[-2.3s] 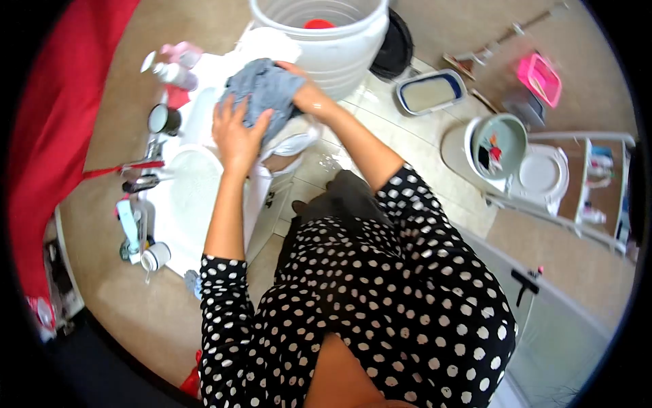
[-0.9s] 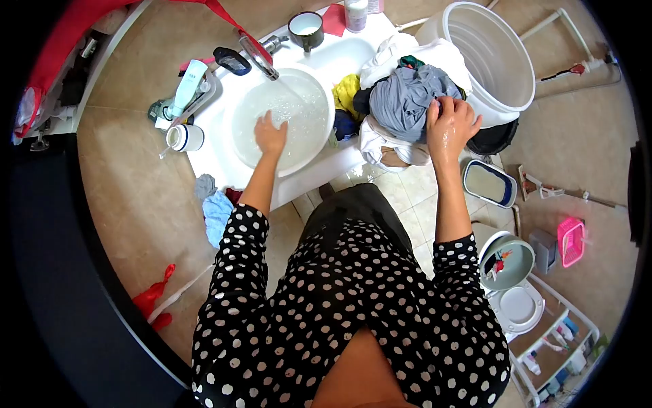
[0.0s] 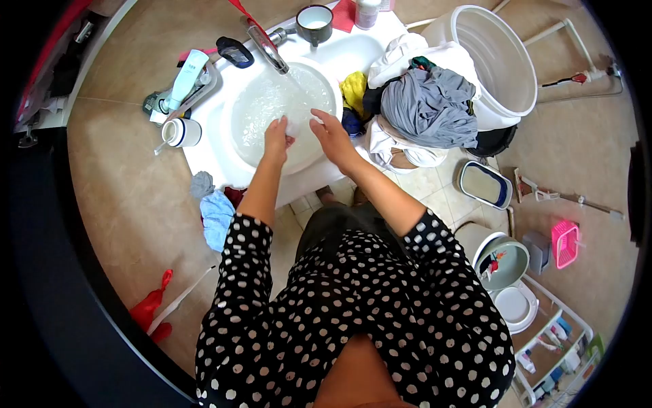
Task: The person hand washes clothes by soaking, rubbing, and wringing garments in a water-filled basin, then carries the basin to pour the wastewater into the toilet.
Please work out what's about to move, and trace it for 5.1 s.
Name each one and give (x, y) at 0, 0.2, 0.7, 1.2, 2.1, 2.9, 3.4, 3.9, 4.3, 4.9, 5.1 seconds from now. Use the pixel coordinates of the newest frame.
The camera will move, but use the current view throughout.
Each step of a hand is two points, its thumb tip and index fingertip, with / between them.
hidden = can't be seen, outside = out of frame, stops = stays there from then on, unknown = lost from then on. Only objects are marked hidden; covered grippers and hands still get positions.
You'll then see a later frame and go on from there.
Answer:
small white cloth: (292, 126) (310, 135) (277, 124) (313, 124) (306, 122) (301, 137) (321, 128) (448, 89) (444, 83) hidden hidden
left hand: (286, 117)/(289, 121) (310, 119)/(312, 127) (261, 114)/(252, 120) (318, 115)/(317, 113) (313, 120)/(303, 120) (309, 128)/(306, 128) (312, 106)/(308, 111) (437, 88)/(427, 73) (446, 85)/(436, 73) (522, 177)/(527, 165) (527, 217)/(530, 210)
right hand: (312, 123)/(312, 113) (313, 106)/(302, 116) (283, 115)/(280, 119) (309, 105)/(294, 111) (298, 110)/(288, 121) (295, 113)/(282, 119) (324, 106)/(316, 109) (447, 114)/(461, 105) (489, 167)/(498, 159) (508, 255)/(507, 253) (499, 267)/(501, 268)

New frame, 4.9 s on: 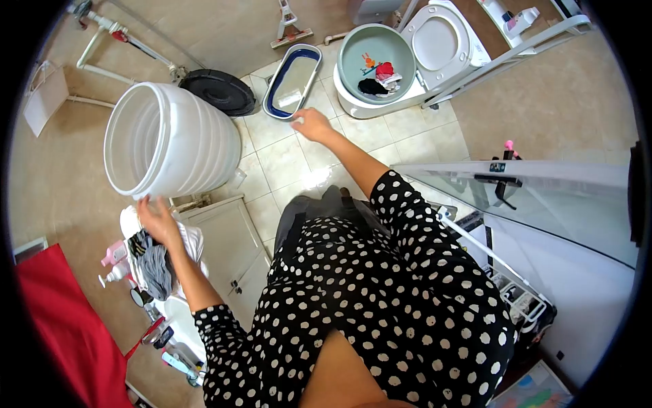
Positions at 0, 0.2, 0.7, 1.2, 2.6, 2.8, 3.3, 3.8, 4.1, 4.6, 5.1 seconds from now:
bunch of red and black garments: (378, 79) (378, 79) (378, 79) (376, 76) (267, 107) (238, 183) (198, 344) (183, 331) (186, 325) (191, 315) (183, 321)
beige patterned towel: (390, 83) (390, 83) (390, 83) (393, 74) (290, 95) (245, 209) (213, 376) (193, 370) (178, 362) (170, 379) (170, 379)
left hand: (157, 198)/(147, 197) (221, 129)/(214, 125) (326, 79)/(322, 77) (345, 96)/(344, 96) (248, 119)/(263, 106) (223, 195)/(234, 179) (205, 354)/(198, 344) (205, 349)/(206, 345) (208, 331)/(194, 338) (196, 322)/(197, 318) (171, 319)/(175, 320)
right hand: (291, 126)/(296, 119) (337, 107)/(344, 98) (376, 88)/(391, 71) (380, 89)/(379, 74) (284, 107)/(279, 88) (258, 182)/(246, 171) (207, 338)/(192, 332) (180, 325)/(168, 321) (193, 316)/(187, 319) (187, 312)/(185, 307) (181, 308)/(185, 316)

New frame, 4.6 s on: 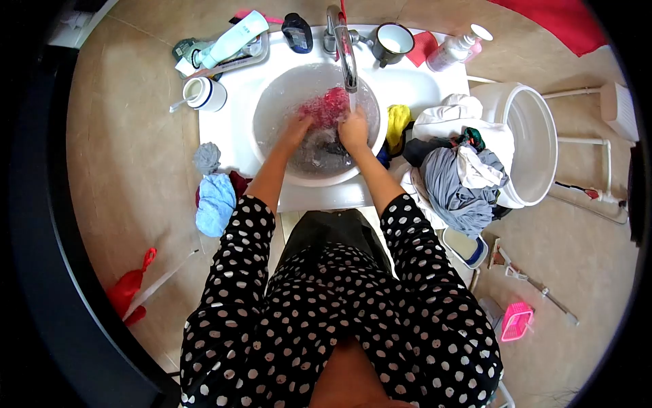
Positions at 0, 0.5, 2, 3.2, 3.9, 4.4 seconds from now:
bunch of red and black garments: (328, 114) (334, 115) (333, 105) (340, 118) (331, 116) (326, 130)
left hand: (316, 123)/(315, 116) (369, 130)/(360, 130) (329, 129)/(324, 98) (329, 129)/(327, 124) (308, 129)/(306, 119) (312, 163)/(313, 152)
right hand: (337, 116)/(342, 108) (348, 108)/(330, 106) (351, 120)/(353, 106) (353, 126)/(357, 118) (361, 113)/(369, 104) (340, 122)/(334, 113)

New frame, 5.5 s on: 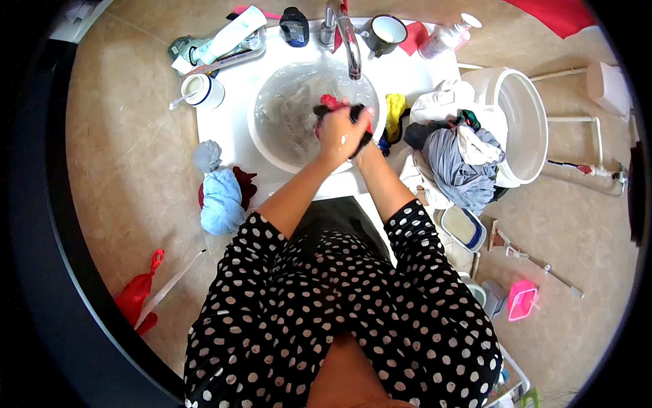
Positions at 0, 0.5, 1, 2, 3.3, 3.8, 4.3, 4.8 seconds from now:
bunch of red and black garments: (342, 120) (330, 127) (321, 123) (330, 129) (378, 135) (465, 154) (470, 158) (478, 159)
beige patterned towel: (295, 114) (295, 114) (295, 114) (295, 114) (295, 114) (295, 114) (319, 118) (347, 131)
left hand: (371, 110)/(356, 117) (322, 140)/(312, 134) (307, 120)/(314, 128) (311, 120)/(315, 127) (407, 133)/(398, 127) (456, 152)/(450, 142) (321, 122)/(309, 101) (350, 120)/(346, 123)
right hand: (358, 99)/(346, 104) (330, 117)/(344, 105) (312, 105)/(321, 107) (330, 111)/(338, 111) (397, 111)/(385, 111) (494, 152)/(499, 158) (487, 158)/(502, 148) (352, 107)/(337, 112)

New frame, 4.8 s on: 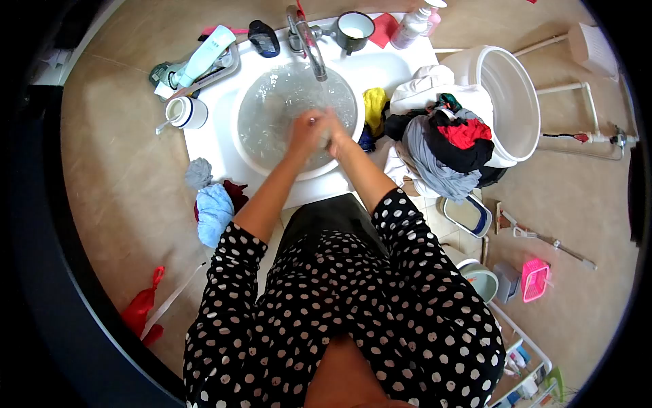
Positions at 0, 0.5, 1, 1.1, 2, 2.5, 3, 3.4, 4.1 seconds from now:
beige patterned towel: (320, 133) (307, 129) (311, 122) (324, 123) (296, 116) (295, 120) (290, 127) (310, 124) (320, 133)
left hand: (325, 121)/(323, 124) (285, 104)/(276, 105) (310, 122)/(303, 110) (326, 128)/(321, 117) (264, 123)/(252, 105) (290, 134)/(277, 116) (270, 119)/(292, 131) (278, 115)/(292, 112) (315, 125)/(314, 121)
right hand: (329, 108)/(316, 114) (317, 105)/(308, 109) (326, 105)/(312, 118) (329, 107)/(310, 113) (330, 108)/(342, 89) (317, 129)/(314, 120) (286, 140)/(276, 111) (334, 121)/(317, 99) (320, 102)/(321, 92)

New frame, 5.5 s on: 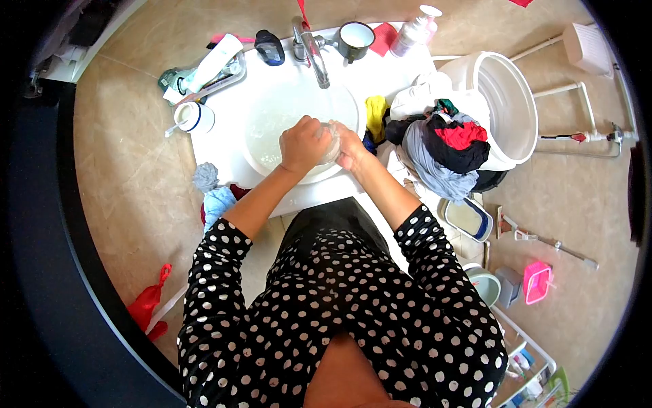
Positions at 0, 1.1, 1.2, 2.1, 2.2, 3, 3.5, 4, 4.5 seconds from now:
beige patterned towel: (328, 143) (454, 151) (463, 148) (450, 150) (450, 150) (450, 150) (450, 150) (441, 153) (446, 161)
large white garment: (448, 97) (448, 97) (448, 97) (448, 97) (448, 97) (451, 100) (466, 100) (452, 99) (454, 104)
left hand: (325, 131)/(314, 135) (415, 140)/(424, 140) (420, 143)/(424, 149) (327, 62)/(336, 52) (322, 58)/(329, 47) (333, 53)/(337, 47) (306, 124)/(308, 120) (435, 84)/(433, 74) (462, 106)/(454, 94)
right hand: (332, 122)/(324, 123) (517, 156)/(540, 149) (516, 154)/(533, 149) (507, 121)/(509, 113) (498, 111)/(499, 105) (474, 112)/(483, 102) (489, 112)/(501, 90) (458, 175)/(465, 139) (468, 171)/(464, 146)

